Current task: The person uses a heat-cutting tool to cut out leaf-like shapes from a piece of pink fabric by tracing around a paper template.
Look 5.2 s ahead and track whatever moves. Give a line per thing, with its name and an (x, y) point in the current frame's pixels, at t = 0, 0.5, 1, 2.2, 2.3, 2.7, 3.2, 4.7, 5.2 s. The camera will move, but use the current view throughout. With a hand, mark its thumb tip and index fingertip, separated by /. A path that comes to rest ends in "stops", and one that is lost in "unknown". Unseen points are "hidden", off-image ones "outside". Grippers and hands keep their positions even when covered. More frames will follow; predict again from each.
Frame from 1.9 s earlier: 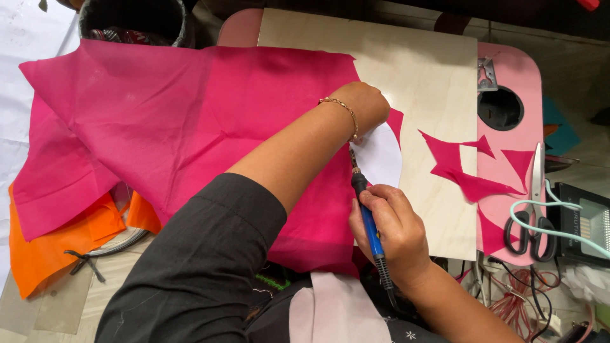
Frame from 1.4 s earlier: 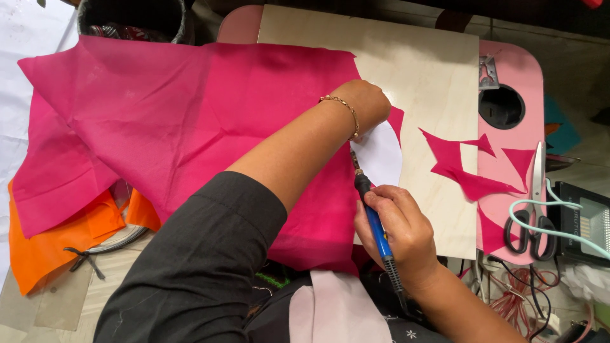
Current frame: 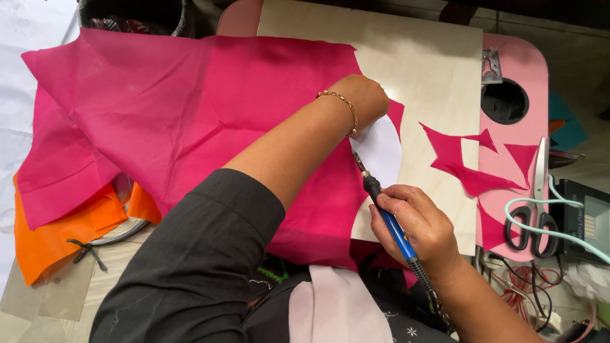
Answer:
blue soldering iron: (390, 220) (393, 223) (397, 225) (404, 231) (405, 231) (409, 232) (412, 235) (424, 243) (427, 246)
left hand: (351, 127)/(365, 118) (347, 133)/(363, 118) (346, 140)/(361, 120) (349, 146)/(362, 122) (349, 148)/(362, 122) (349, 147)/(362, 121) (350, 151)/(362, 122) (360, 163)/(370, 124) (357, 161)/(371, 126)
right hand: (373, 201)/(378, 200) (377, 207)/(381, 206) (379, 211)/(384, 210) (388, 218)/(394, 217) (388, 219)/(394, 218) (392, 221)/(398, 220) (395, 224)/(402, 224) (408, 232)/(413, 231) (411, 235)/(415, 235)

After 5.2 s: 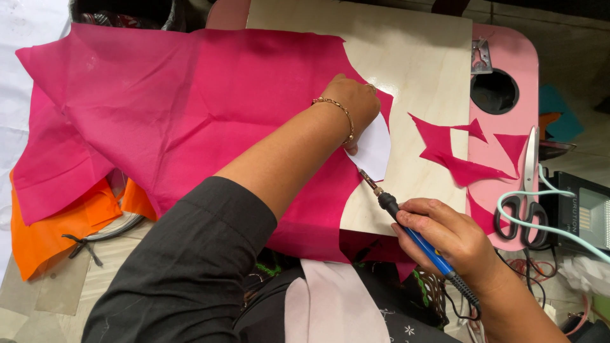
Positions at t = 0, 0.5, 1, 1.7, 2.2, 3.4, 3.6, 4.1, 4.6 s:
blue soldering iron: (412, 232) (415, 236) (418, 239) (422, 241) (424, 243) (430, 249) (431, 249) (434, 252) (437, 255)
left hand: (347, 153)/(362, 117) (349, 156)/(361, 117) (354, 162)/(362, 116) (360, 167)/(365, 116) (362, 171)/(365, 115) stops
right hand: (396, 222)/(400, 222) (400, 227)/(403, 223) (402, 230)/(407, 222) (405, 234)/(411, 224) (408, 237)/(414, 226) (415, 243)/(420, 232) (415, 243)/(423, 234) (417, 244)/(425, 237) (420, 249)/(427, 239)

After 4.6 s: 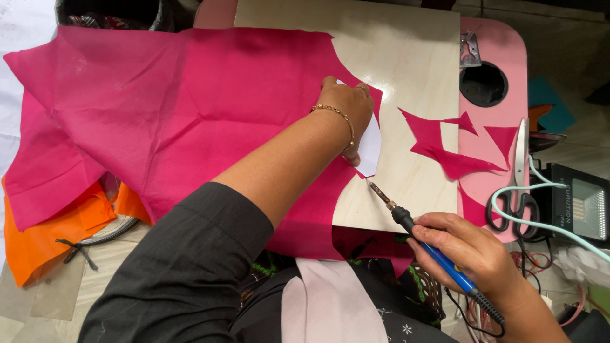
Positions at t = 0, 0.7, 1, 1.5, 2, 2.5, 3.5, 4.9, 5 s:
blue soldering iron: (428, 247) (432, 144) (400, 127) (395, 128) (392, 128) (390, 128) (447, 57) (363, 70) (362, 71)
left hand: (356, 168)/(356, 111) (356, 165)/(352, 108) (358, 163)/(351, 106) (341, 186)/(310, 133) (332, 188)/(313, 131) (332, 189)/(310, 130) (406, 182)/(365, 133) (439, 199)/(382, 160) (439, 199)/(379, 157)
right hand: (411, 242)/(418, 231) (390, 146)/(422, 129) (360, 140)/(394, 114) (360, 141)/(389, 116) (360, 141)/(386, 116) (359, 142)/(385, 118) (422, 54)/(425, 52) (356, 97)/(358, 103) (355, 99)/(357, 104)

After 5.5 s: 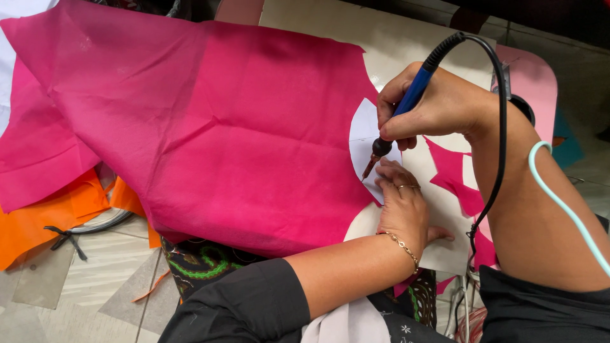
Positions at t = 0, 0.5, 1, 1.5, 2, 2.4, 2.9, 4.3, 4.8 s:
blue soldering iron: (404, 109) (403, 109) (400, 102) (395, 92) (395, 77) (397, 66) (399, 55) (398, 37) (398, 31)
left hand: (454, 235)/(399, 181) (453, 235)/(398, 178) (452, 234)/(397, 166) (456, 237)/(397, 165) (458, 230)/(396, 166) (455, 228)/(399, 173) (449, 212)/(398, 174) (440, 205)/(384, 143) (443, 196)/(383, 145)
right hand: (392, 137)/(390, 144) (391, 138)/(389, 144) (386, 130)/(387, 138) (380, 118)/(385, 124) (385, 102)/(388, 107) (383, 90)/(382, 96) (384, 80)/(385, 89) (376, 65)/(381, 66) (381, 58)/(385, 60)

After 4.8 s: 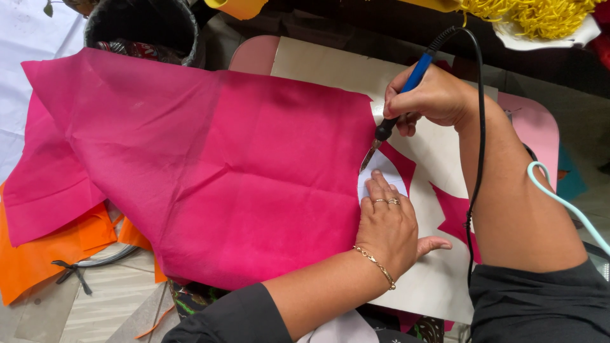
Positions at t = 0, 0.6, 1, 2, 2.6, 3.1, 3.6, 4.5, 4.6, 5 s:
blue soldering iron: (405, 91) (405, 89) (409, 87) (417, 79) (419, 77) (424, 77) (427, 77) (433, 75) stops
left hand: (451, 244)/(390, 189) (450, 242)/(389, 196) (448, 242)/(390, 198) (443, 241)/(390, 191) (440, 234)/(383, 167) (439, 233)/(385, 165) (439, 231)/(385, 165) stops
right hand: (388, 114)/(392, 116) (390, 111)/(394, 114) (392, 108)/(397, 111) (399, 100)/(402, 101) (400, 98)/(404, 100) (404, 97)/(406, 98) (407, 95)/(409, 95) (412, 93)/(414, 92) stops

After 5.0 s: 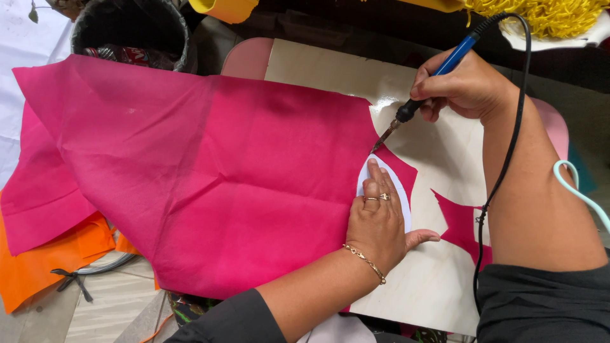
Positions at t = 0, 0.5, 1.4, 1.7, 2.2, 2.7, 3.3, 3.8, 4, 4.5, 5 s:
blue soldering iron: (437, 77) (439, 76) (447, 74) (506, 114) (429, 234) (437, 243) (562, 207) (525, 188) (520, 193) (529, 210) (529, 210)
white leaf-shaped paper template: (395, 182) (395, 182) (395, 182) (395, 182) (395, 182) (395, 182) (395, 182) (395, 182) (395, 182) (388, 194) (412, 207)
large pink fabric sheet: (202, 177) (202, 177) (202, 177) (202, 177) (202, 177) (194, 184) (193, 185) (188, 192) stops
left hand: (440, 237)/(384, 170) (440, 238)/(383, 170) (439, 237)/(383, 170) (423, 207)/(379, 170) (361, 197)/(374, 173) (332, 200)/(328, 162) (369, 234)/(361, 188) (369, 235)/(361, 188) (370, 236)/(361, 189) (356, 226)/(356, 184) (357, 227)/(355, 185)
right hand: (413, 95)/(416, 96) (415, 93)/(418, 94) (420, 90)/(426, 91) (468, 103)/(472, 98) (384, 233)/(414, 201) (392, 237)/(425, 206) (559, 193)/(548, 184) (529, 180)/(510, 167) (531, 189)/(512, 166) (383, 228)/(423, 185) (426, 234)/(452, 198)

